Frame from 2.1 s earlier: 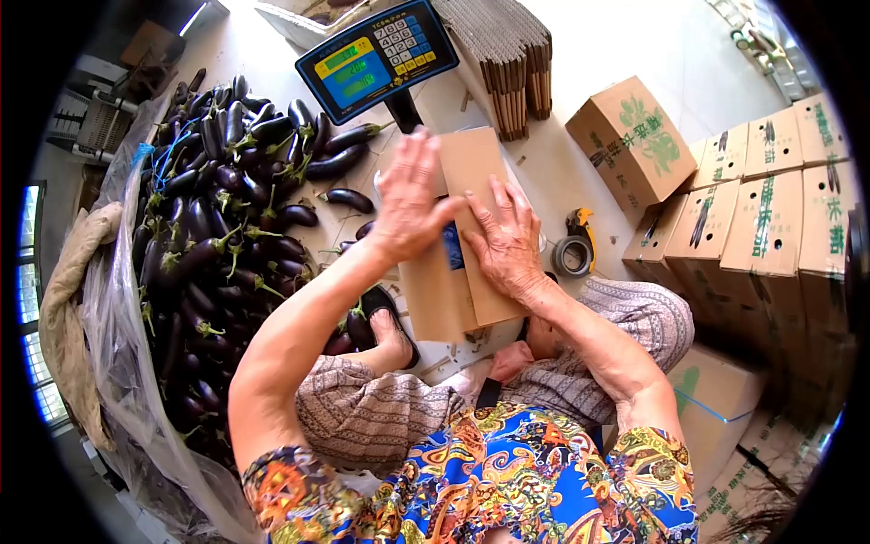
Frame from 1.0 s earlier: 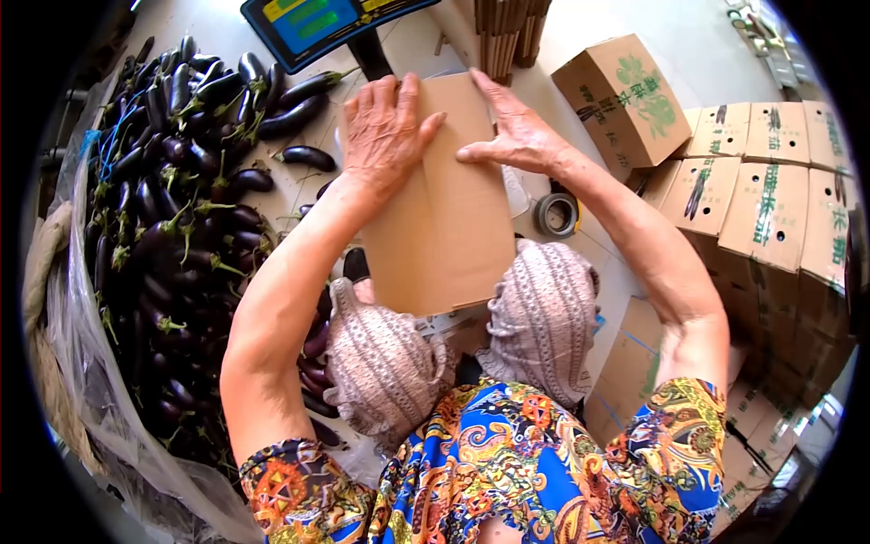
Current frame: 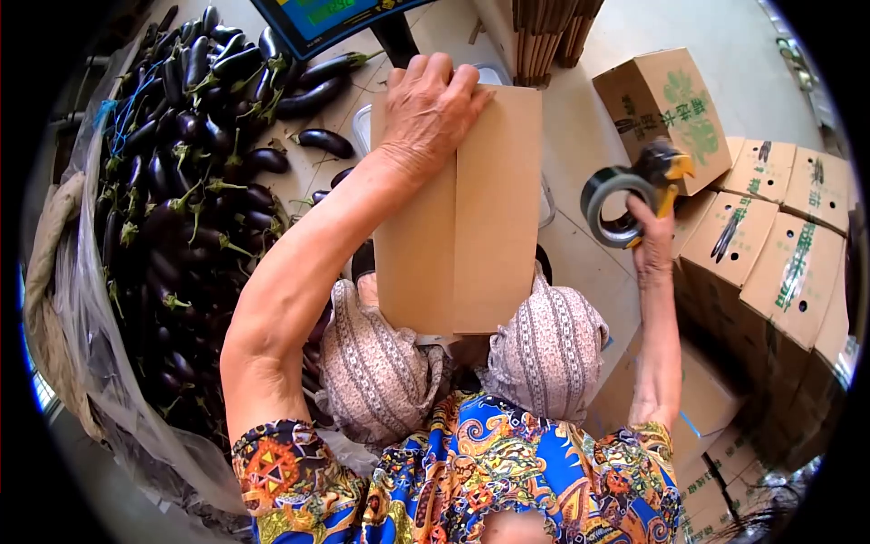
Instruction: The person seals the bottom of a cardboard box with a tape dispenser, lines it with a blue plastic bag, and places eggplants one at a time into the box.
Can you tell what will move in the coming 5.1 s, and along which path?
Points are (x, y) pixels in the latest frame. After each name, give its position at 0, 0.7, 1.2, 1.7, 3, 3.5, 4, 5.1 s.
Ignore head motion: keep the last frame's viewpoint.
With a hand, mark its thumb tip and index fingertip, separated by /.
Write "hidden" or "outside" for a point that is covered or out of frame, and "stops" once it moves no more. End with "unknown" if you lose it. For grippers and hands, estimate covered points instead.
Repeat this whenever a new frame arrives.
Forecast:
cardboard box with green print: (455, 211) (450, 223) (450, 230) (451, 225) (420, 204) (420, 204) (440, 197) (437, 220)
yellow tape dispenser: (636, 193) (554, 170) (505, 164) (473, 203) (476, 210) (485, 214) (483, 218) (462, 221)
left hand: (484, 93)/(467, 82) (488, 126)/(486, 77) (489, 111)/(473, 102) (478, 109)/(481, 87) (300, 193)/(311, 206) (364, 191)/(367, 193) (396, 192)/(393, 176) (464, 118)/(441, 83)
right hand: (633, 197)/(646, 173) (513, 233)/(566, 148) (473, 216)/(519, 134) (472, 254)/(462, 181) (494, 255)/(471, 176) (499, 257)/(474, 182) (495, 254)/(469, 185) (508, 251)/(481, 183)

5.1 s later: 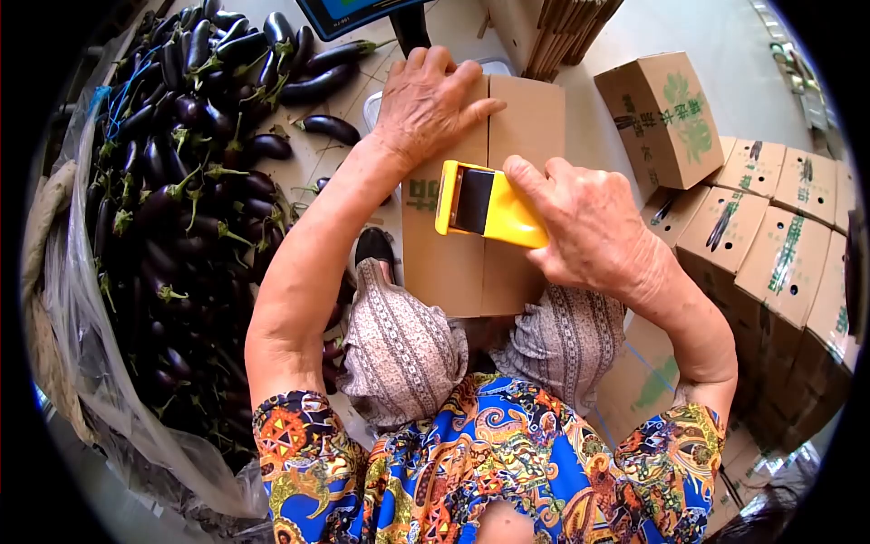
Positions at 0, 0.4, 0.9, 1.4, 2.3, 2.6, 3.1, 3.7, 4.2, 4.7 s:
cardboard box with green print: (483, 197) (489, 197) (492, 199) (492, 198) (483, 194) (492, 193) (507, 169) (504, 184) (461, 192) (439, 176)
yellow tape dispenser: (489, 204) (492, 207) (491, 204) (491, 202) (531, 214) (588, 215) (577, 205) (597, 222) (428, 152) (519, 188)
left hand: (494, 105)/(472, 71) (496, 96)/(471, 69) (490, 98)/(472, 73) (500, 112)/(485, 69) (500, 101)/(479, 74) (499, 103)/(481, 73) (439, 77)/(421, 47) (463, 138)/(482, 141) (396, 132)/(398, 96) (378, 122)/(386, 98)
right hand: (540, 231)/(521, 165) (540, 240)/(521, 165) (541, 238)/(522, 164) (543, 235)/(521, 162) (582, 244)/(559, 173) (618, 236)/(609, 184) (582, 218)/(584, 186) (621, 248)/(626, 209) (473, 183)/(482, 136) (560, 224)/(568, 172)

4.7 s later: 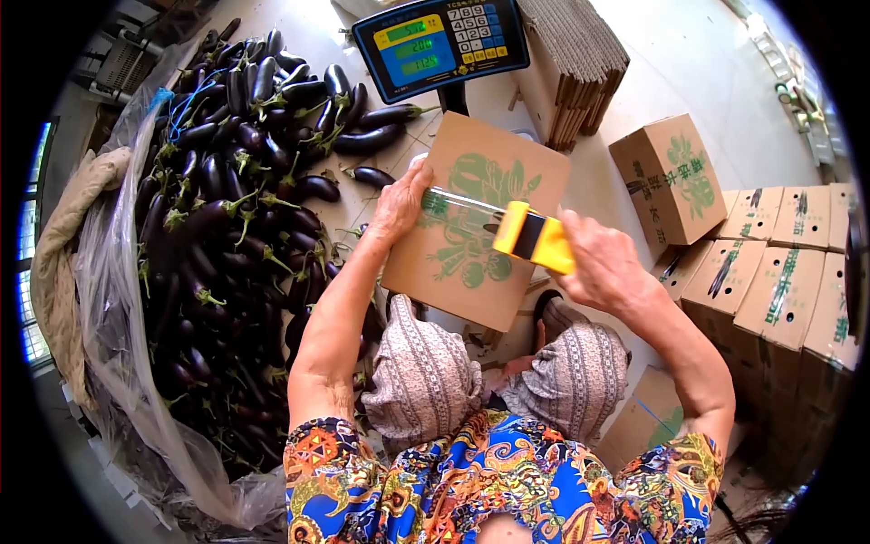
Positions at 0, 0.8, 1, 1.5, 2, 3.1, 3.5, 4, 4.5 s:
cardboard box with green print: (473, 222) (482, 222) (509, 240) (516, 239) (467, 221) (467, 216) (483, 219) (472, 219) (554, 262)
yellow tape dispenser: (534, 238) (559, 258) (591, 286) (546, 240) (533, 236) (548, 243) (575, 272) (634, 264) (653, 206)
left hand: (425, 178)/(433, 159) (428, 170)/(444, 191) (458, 182)/(479, 197) (517, 165)/(500, 138) (434, 157)/(429, 141) (429, 162)/(432, 135) (519, 191)/(523, 145) (464, 165)/(427, 134) (559, 299)/(588, 247)
right hand: (567, 268)/(574, 224) (564, 270)/(572, 250) (593, 296)/(604, 271) (582, 265)/(583, 230) (568, 263)/(573, 226) (542, 246)/(542, 228) (576, 284)/(590, 262) (640, 257)/(633, 251) (665, 207)/(646, 180)

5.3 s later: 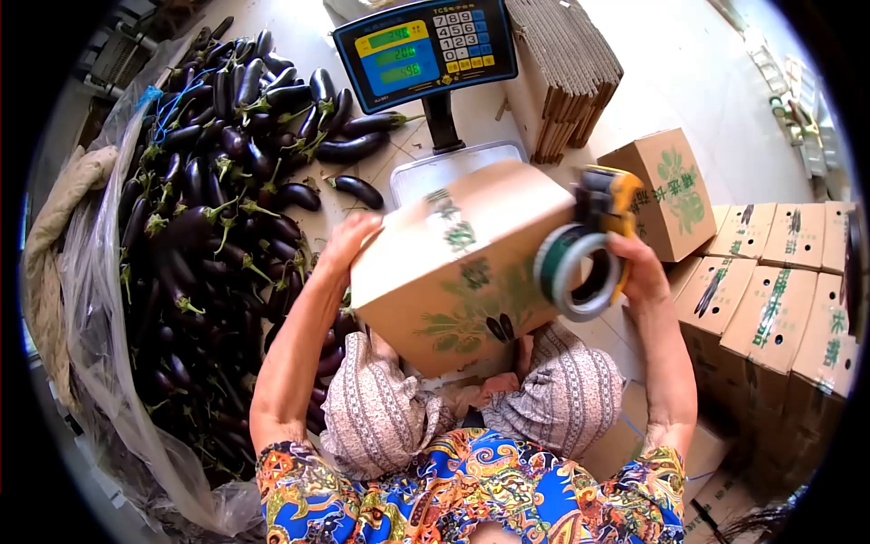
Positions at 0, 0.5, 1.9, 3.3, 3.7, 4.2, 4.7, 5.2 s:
cardboard box with green print: (465, 265) (493, 274) (427, 278) (470, 267) (481, 267) (472, 266) (450, 269) (492, 274)
yellow tape dispenser: (589, 245) (621, 278) (494, 279) (452, 262) (455, 263) (459, 262) (451, 263) (590, 310)
left hand: (381, 222)/(391, 225) (433, 185)/(433, 176) (366, 222)/(374, 230) (407, 237)/(407, 238) (413, 243)/(407, 245) (414, 212)/(418, 201) (434, 204)/(410, 171) (431, 203)/(409, 171)
right hand: (612, 238)/(587, 213) (636, 275)/(624, 247) (497, 321)/(520, 261) (463, 294)/(472, 244) (464, 293)/(469, 243) (467, 292)/(467, 240) (471, 290)/(470, 241) (608, 333)/(620, 292)

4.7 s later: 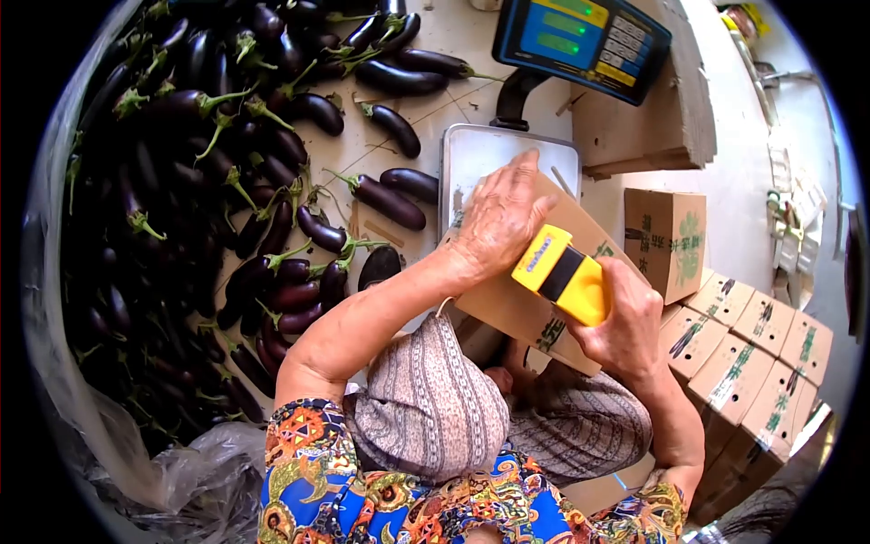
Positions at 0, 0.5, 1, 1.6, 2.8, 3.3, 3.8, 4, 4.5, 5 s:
cardboard box with green print: (537, 272) (570, 288) (580, 294) (585, 290) (612, 301) (611, 303) (632, 308) (633, 305) (620, 298) (573, 287)
yellow tape dispenser: (561, 275) (640, 343) (632, 341) (608, 328) (585, 331) (589, 328) (583, 323) (585, 320) (574, 313) (583, 323)
left hand: (553, 202)/(529, 150) (541, 195)/(523, 148) (550, 190)/(529, 146) (556, 201)/(577, 156) (627, 298)/(649, 268) (635, 316)/(657, 285) (624, 308)/(655, 278) (625, 307)/(655, 279) (627, 305)/(656, 276) (589, 177)/(545, 137)
right hand: (572, 307)/(598, 263) (645, 365)/(670, 338) (627, 353)/(650, 335) (592, 333)/(617, 314) (583, 348)/(596, 335) (582, 341)/(591, 322) (571, 333)/(582, 315) (573, 327)/(583, 312) (566, 305)/(566, 303) (568, 312)/(567, 311)

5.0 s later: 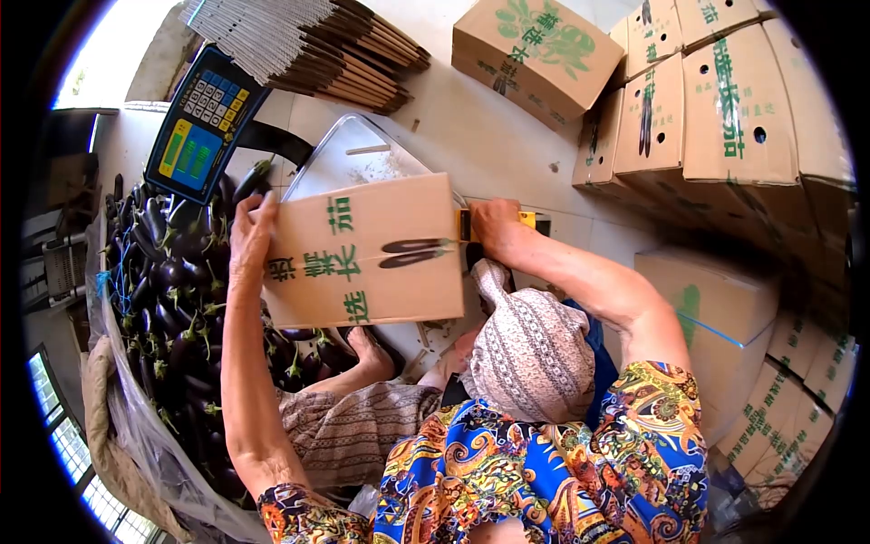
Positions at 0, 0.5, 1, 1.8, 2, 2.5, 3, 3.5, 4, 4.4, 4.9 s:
cardboard box with green print: (364, 252) (417, 242) (414, 240) (409, 244) (407, 245) (404, 244) (407, 244) (474, 172) (566, 4) outside outside
yellow tape dispenser: (500, 226) (557, 225) (590, 234) stops
left hand: (273, 193)/(259, 195) (324, 171)/(312, 182) (320, 170)/(321, 178) (294, 171)/(315, 173) (279, 173)/(318, 172) (487, 206)/(454, 157) (303, 244)/(315, 232) (314, 193)/(356, 176) outside outside outside
right hand: (484, 229)/(485, 226) (511, 228)/(513, 221) (525, 205)/(533, 187) (525, 186)/(498, 183) (518, 178)/(479, 181) (527, 190)/(494, 189) (565, 221)/(537, 218) (603, 181)/(565, 171) (621, 116)/(606, 117) (580, 94)/(585, 91) (579, 84)/(600, 83)

